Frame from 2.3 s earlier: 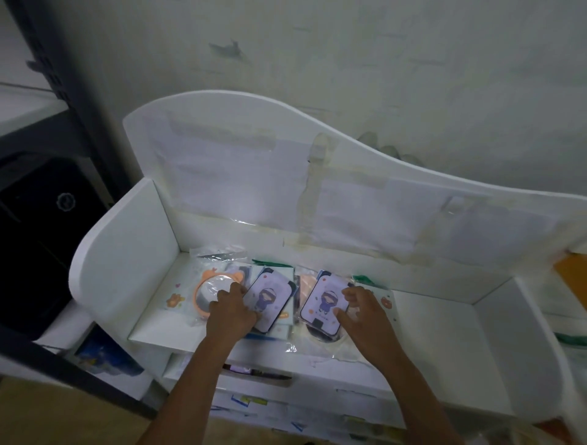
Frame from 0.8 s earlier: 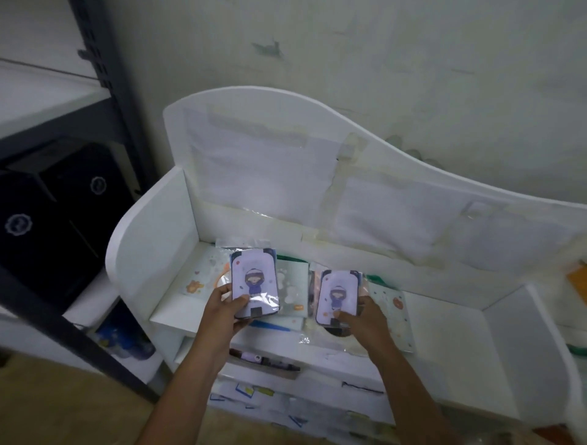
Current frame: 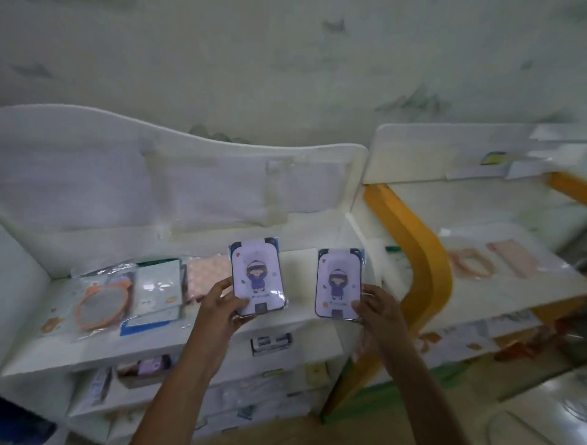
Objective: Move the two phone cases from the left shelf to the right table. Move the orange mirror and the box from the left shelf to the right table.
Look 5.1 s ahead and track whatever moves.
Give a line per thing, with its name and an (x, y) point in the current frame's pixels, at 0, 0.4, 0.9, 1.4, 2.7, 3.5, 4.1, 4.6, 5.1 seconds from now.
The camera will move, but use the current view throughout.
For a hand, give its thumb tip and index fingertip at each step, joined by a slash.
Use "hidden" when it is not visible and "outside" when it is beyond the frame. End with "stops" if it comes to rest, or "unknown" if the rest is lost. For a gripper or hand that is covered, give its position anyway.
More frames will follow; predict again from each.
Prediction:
purple cartoon phone case: (257, 277) (381, 312) (510, 305) (537, 252) (543, 230) (555, 245) (559, 251) stops
purple cartoon phone case: (338, 284) (482, 328) (586, 333) outside (563, 256) outside hidden hidden hidden
left hand: (247, 298)/(246, 278) (373, 338)/(366, 313) (499, 322)/(490, 298) (531, 264)/(523, 251) (549, 241)/(532, 232) (555, 253)/(543, 238) (557, 257)/(545, 250) (538, 247)/(516, 242) (535, 287)/(518, 276)
right hand: (354, 303)/(353, 293) (499, 356)/(494, 341) outside outside (578, 261)/(571, 252) outside outside (567, 240)/(561, 232) (558, 267)/(542, 252)

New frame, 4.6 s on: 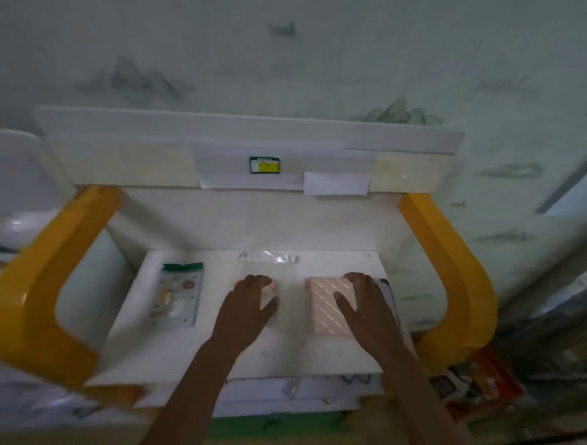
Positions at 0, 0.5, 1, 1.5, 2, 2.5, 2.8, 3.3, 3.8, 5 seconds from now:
left hand: (277, 297)/(272, 284) (167, 361)/(154, 339) outside outside outside outside outside outside outside outside
right hand: (340, 292)/(346, 278) (248, 334)/(256, 306) outside/(10, 385) outside outside outside outside outside outside outside

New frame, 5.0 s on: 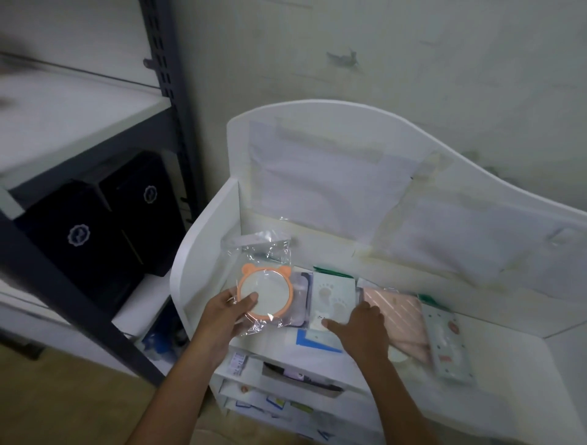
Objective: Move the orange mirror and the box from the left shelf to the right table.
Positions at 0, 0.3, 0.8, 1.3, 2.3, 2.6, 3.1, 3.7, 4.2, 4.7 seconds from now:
orange round mirror in plastic bag: (265, 293) (265, 294) (280, 289) (407, 327) outside outside outside outside outside outside
pale green footprint box with cat picture: (332, 303) (332, 304) (357, 309) (530, 374) outside outside outside outside outside outside
left hand: (256, 296)/(255, 291) (253, 296)/(254, 291) (265, 298)/(268, 292) (388, 337)/(389, 327) outside outside outside outside outside outside
right hand: (322, 317)/(359, 309) (326, 318)/(353, 317) (378, 331)/(381, 325) (570, 426)/(581, 412) outside outside outside outside outside outside

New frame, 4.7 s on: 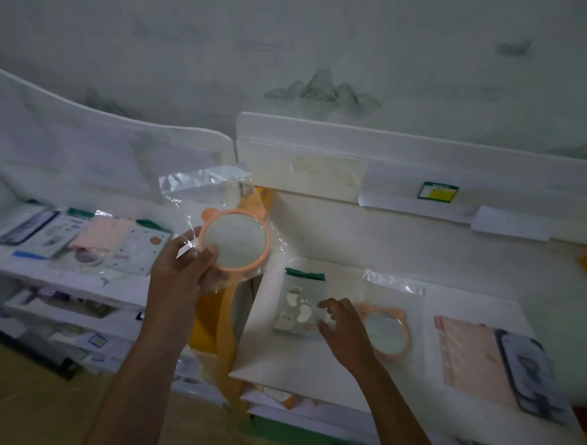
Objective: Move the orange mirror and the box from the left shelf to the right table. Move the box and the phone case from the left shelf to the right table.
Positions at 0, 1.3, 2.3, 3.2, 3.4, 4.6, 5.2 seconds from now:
orange round mirror in plastic bag: (235, 240) (389, 330) stops
left hand: (214, 248)/(203, 228) (383, 331)/(359, 306) outside/(85, 442) outside outside outside outside
right hand: (318, 323)/(318, 308) (461, 348)/(462, 334) (197, 424)/(208, 382) (44, 324)/(52, 304) (35, 307)/(43, 289) (13, 217)/(23, 204) (8, 212)/(23, 202)

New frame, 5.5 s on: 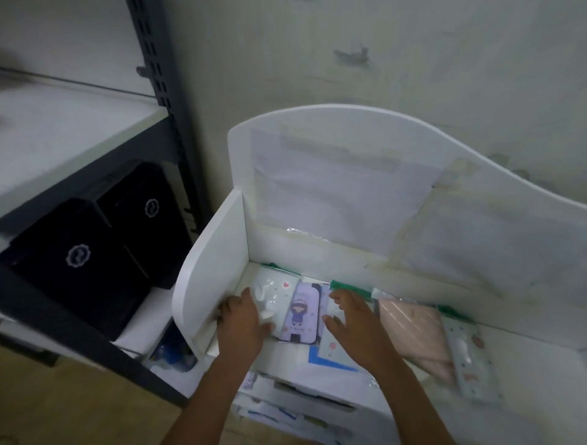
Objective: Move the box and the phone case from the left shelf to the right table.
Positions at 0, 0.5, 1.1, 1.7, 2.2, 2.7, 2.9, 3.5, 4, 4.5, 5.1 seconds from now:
pale green footprint box with hearts: (271, 297) (265, 294) (258, 280) (258, 280) (291, 281) (465, 352) outside outside outside outside outside
purple cartoon phone case: (300, 313) (300, 313) (300, 313) (308, 303) (362, 319) outside outside hidden outside outside outside
left hand: (273, 322)/(248, 292) (258, 300)/(253, 290) (245, 289)/(241, 279) (246, 289)/(241, 279) (275, 305)/(277, 286) (450, 394)/(443, 358) outside/(578, 440) outside outside outside outside
right hand: (327, 313)/(329, 293) (327, 314)/(334, 298) (271, 335)/(317, 307) (308, 320)/(326, 312) (383, 335)/(390, 319) outside outside unknown

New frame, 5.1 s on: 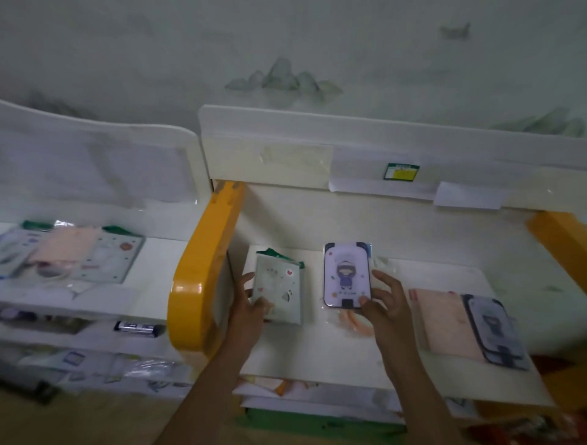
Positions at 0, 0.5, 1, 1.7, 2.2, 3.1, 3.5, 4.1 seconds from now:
purple cartoon phone case: (347, 275) (340, 265) (408, 274) (551, 322) (525, 325) (541, 383) hidden hidden
left hand: (265, 301)/(254, 274) (270, 302)/(267, 286) (325, 295)/(319, 280) (454, 314)/(450, 296) (442, 313)/(435, 295) (184, 428)/(176, 403) outside outside
right hand: (358, 298)/(371, 275) (355, 290)/(358, 270) (412, 297)/(414, 280) (538, 336)/(534, 321) (504, 358)/(513, 342) (281, 386)/(280, 355) (90, 440)/(90, 402) outside

